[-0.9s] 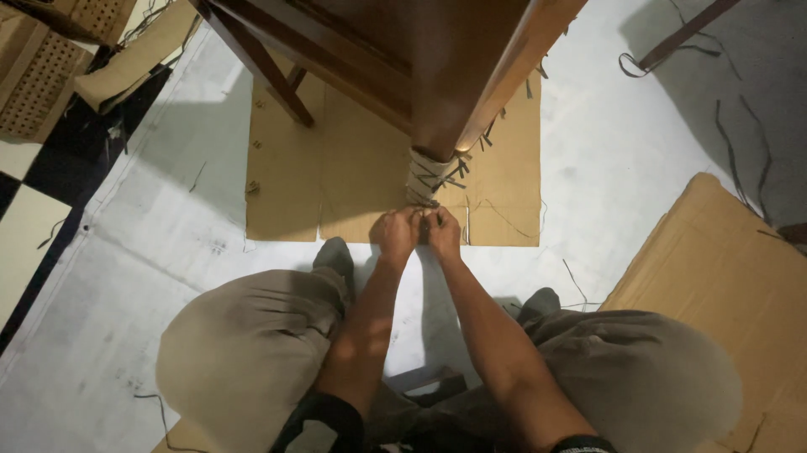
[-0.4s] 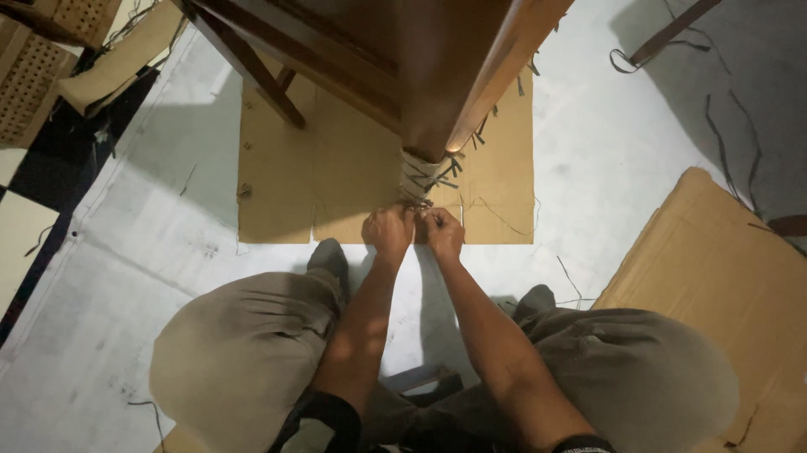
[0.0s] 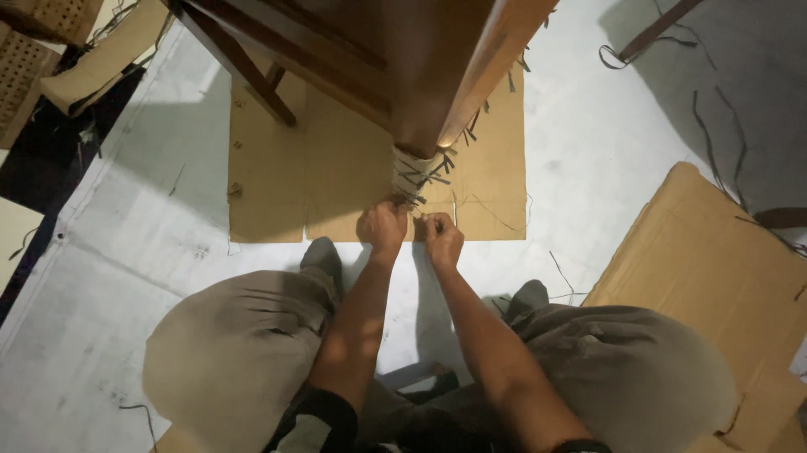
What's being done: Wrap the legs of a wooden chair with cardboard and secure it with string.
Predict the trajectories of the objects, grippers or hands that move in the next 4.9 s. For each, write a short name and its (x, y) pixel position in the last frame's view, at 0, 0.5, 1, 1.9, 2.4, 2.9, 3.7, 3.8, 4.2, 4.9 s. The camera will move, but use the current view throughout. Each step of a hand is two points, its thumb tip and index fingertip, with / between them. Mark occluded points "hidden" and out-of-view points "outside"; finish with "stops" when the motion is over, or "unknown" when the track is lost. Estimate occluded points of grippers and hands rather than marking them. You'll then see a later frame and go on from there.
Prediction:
brown wooden chair: (378, 63) (378, 63) (378, 63) (378, 63) (384, 48) (403, 24) (438, 11) (436, 14) (454, 18) (461, 46)
flat cardboard sheet with slits: (376, 166) (376, 166) (376, 166) (376, 166) (376, 166) (388, 146) (402, 132) (403, 131) (395, 138) (399, 158)
left hand: (402, 207)/(395, 214) (414, 209)/(411, 210) (405, 207)/(400, 205) (351, 147)/(353, 137) (334, 97)/(324, 76) (382, 81)/(375, 64) outside outside (291, 16)/outside (471, 156)/(442, 113)
right hand: (429, 217)/(429, 221) (421, 225)/(420, 229) (424, 238)/(426, 240) (482, 159)/(478, 147) (441, 132)/(452, 98) (506, 80)/(527, 36) (567, 53)/(615, 28) (556, 64)/(610, 31) (577, 76)/(630, 21) (601, 37)/(624, 24)

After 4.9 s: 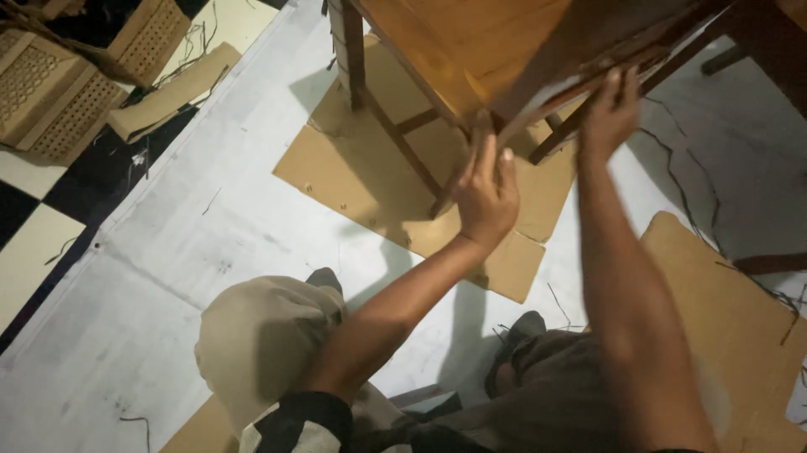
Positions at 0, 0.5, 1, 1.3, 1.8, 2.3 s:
flat cardboard sheet with slits: (429, 164) (455, 141) stops
short piece of dark string: hidden hidden (527, 236) (498, 253) (519, 285) (544, 319)
left hand: (507, 157)/(486, 118) (561, 177)/(557, 130) (526, 249)/(535, 241) (491, 246)/(493, 243) (516, 277)/(516, 280) (539, 306)/(537, 309)
right hand: (612, 75)/(631, 68) (622, 114)/(603, 119) (542, 223)/(528, 228) (511, 252)/(506, 255) (527, 292)/(525, 288) (541, 338)/(536, 338)

